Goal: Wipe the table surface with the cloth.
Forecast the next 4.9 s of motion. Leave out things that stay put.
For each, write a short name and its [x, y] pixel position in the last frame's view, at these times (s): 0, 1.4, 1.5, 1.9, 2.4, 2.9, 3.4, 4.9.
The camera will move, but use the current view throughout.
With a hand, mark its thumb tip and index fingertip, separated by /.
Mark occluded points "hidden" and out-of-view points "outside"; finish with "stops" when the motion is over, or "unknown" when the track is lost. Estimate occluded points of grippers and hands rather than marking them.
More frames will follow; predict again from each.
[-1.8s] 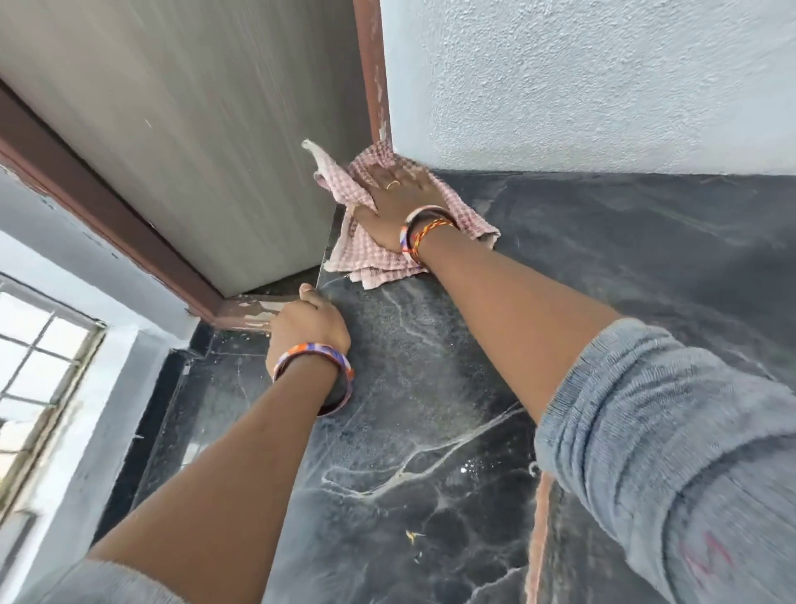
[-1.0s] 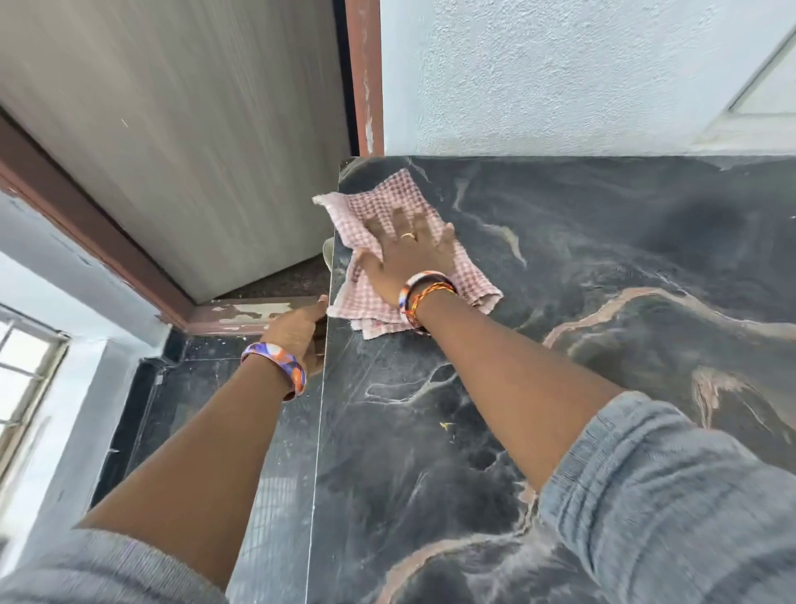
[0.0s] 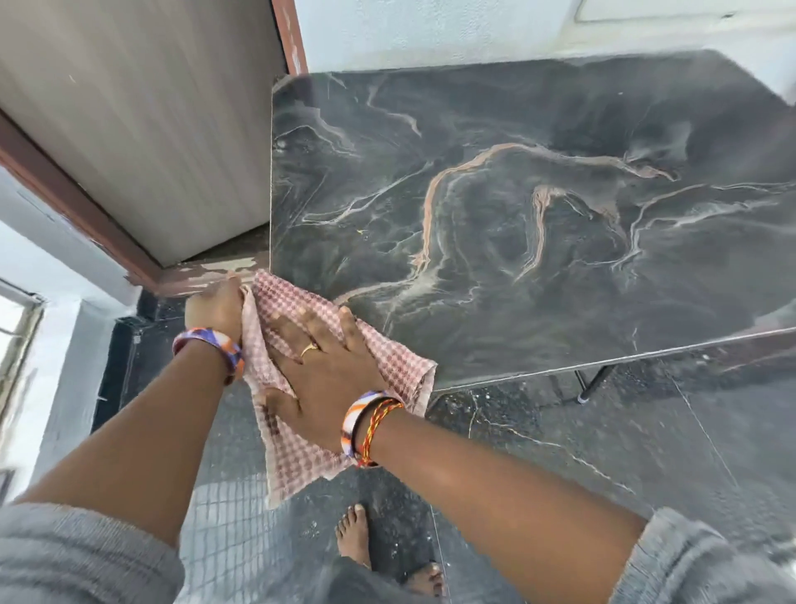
pink checkered cloth: [326, 380] [592, 331] [642, 319] outside outside outside [768, 143] [517, 96]
left hand: [230, 274]/[223, 286] [604, 247]/[605, 245] [642, 240]/[642, 240] [748, 226]/[743, 227] outside [767, 143]/[762, 144] [700, 83]/[684, 77] [480, 77]/[463, 69]
right hand: [267, 388]/[267, 340] [592, 370]/[586, 338] [643, 359]/[640, 324] outside outside outside [774, 97]/[773, 121] [492, 85]/[488, 62]

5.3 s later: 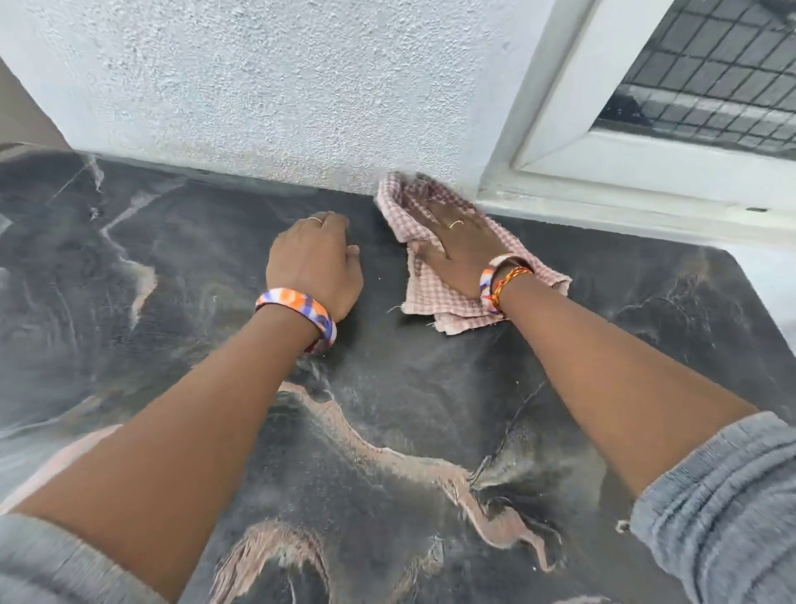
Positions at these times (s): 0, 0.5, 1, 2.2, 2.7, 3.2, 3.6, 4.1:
pink checkered cloth: [458, 259] [696, 279] [746, 361] [710, 496] outside outside outside outside
left hand: [348, 246]/[341, 229] [552, 282]/[542, 257] [505, 308]/[495, 280] [589, 430]/[580, 379] [691, 530]/[685, 462] outside/[409, 562] outside outside
right hand: [413, 242]/[408, 205] [683, 255]/[693, 233] [752, 332]/[777, 320] [673, 463]/[677, 409] outside outside/[711, 601] outside outside

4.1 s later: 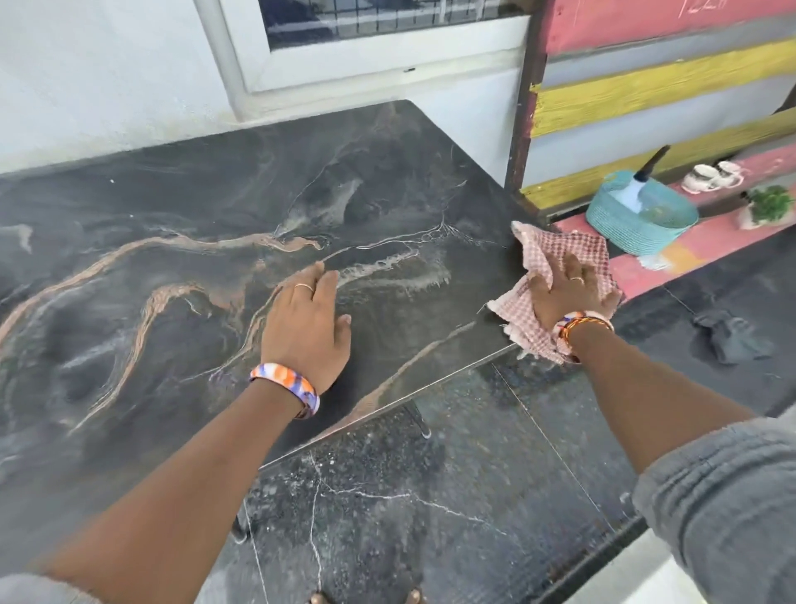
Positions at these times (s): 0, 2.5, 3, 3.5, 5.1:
pink checkered cloth: [557, 293] outside outside [132, 499] [257, 200]
right hand: [537, 276]/[549, 252] outside outside [177, 540]/[114, 494] [220, 169]/[265, 155]

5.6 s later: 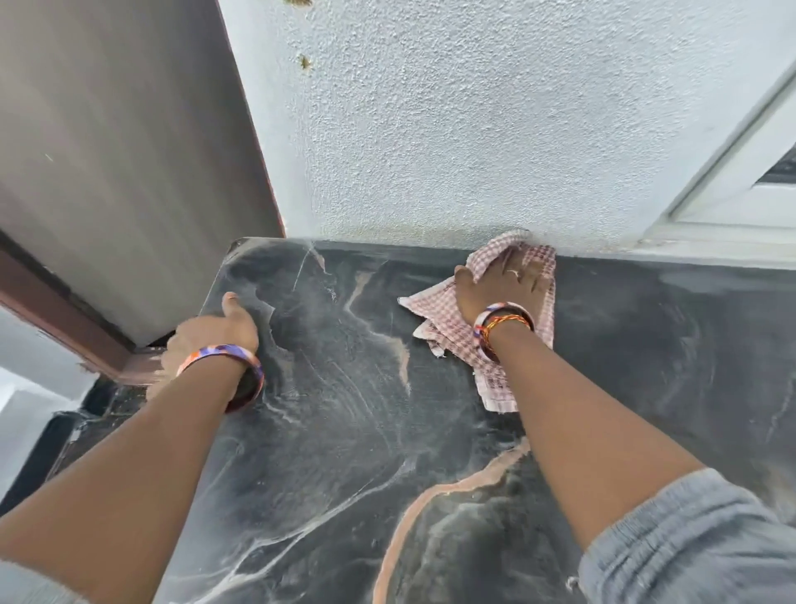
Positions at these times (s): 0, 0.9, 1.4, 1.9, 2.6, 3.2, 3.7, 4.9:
pink checkered cloth: [489, 318] [256, 361] outside outside outside outside outside outside
left hand: [225, 294]/[200, 339] [113, 368]/[156, 406] outside outside outside outside [764, 316]/[723, 296] outside
right hand: [464, 269]/[512, 247] [192, 355]/[192, 302] outside outside outside outside outside outside

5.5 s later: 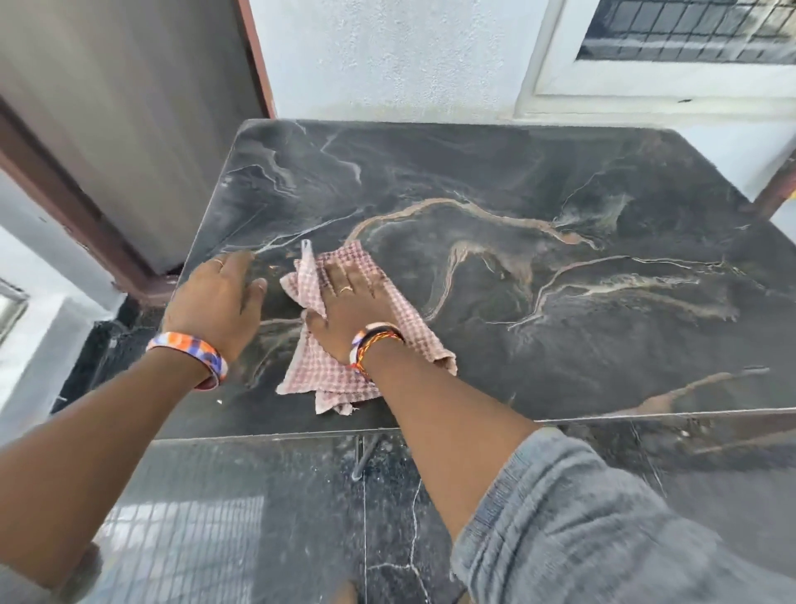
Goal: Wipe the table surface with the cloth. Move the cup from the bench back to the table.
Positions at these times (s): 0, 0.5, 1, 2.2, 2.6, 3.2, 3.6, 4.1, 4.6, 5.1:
pink checkered cloth: [354, 330] [464, 395] outside outside outside outside outside outside outside outside
left hand: [255, 279]/[246, 257] [397, 290]/[395, 291] [672, 328]/[661, 334] outside outside outside outside outside outside outside
right hand: [309, 311]/[322, 273] [418, 427]/[401, 370] outside outside outside outside outside outside outside outside

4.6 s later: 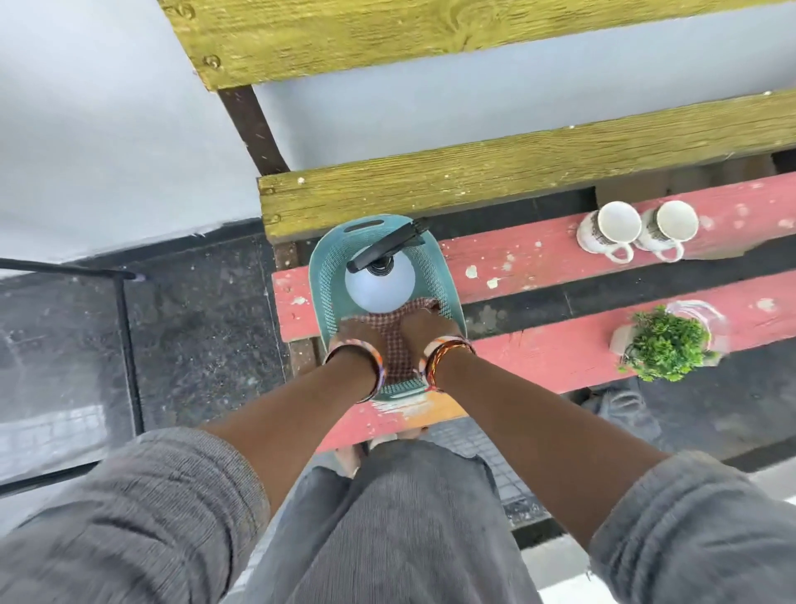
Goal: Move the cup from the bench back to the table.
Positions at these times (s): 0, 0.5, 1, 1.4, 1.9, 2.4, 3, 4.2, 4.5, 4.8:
pink checkered cloth: [392, 336] [394, 338] [409, 345] [397, 351] [397, 351] [397, 351] [397, 351] hidden hidden hidden
white cup with saucer: [613, 228] [613, 228] [613, 228] [613, 228] [616, 219] [601, 213] [161, 226] outside outside outside
white cup with saucer: [670, 227] [670, 227] [670, 227] [670, 227] [666, 225] [653, 215] [393, 203] outside outside outside
left hand: [368, 338]/[365, 326] [365, 362]/[371, 353] [388, 356]/[394, 343] [564, 291]/[564, 267] [649, 247]/[627, 195] [620, 225]/[612, 182] [200, 248]/[99, 164] outside outside outside
right hand: [415, 325]/[413, 323] [419, 319]/[415, 316] [423, 347]/[415, 340] [616, 293]/[588, 275] [672, 243]/[684, 181] [656, 225]/[666, 183] [364, 206]/[401, 197] outside outside outside

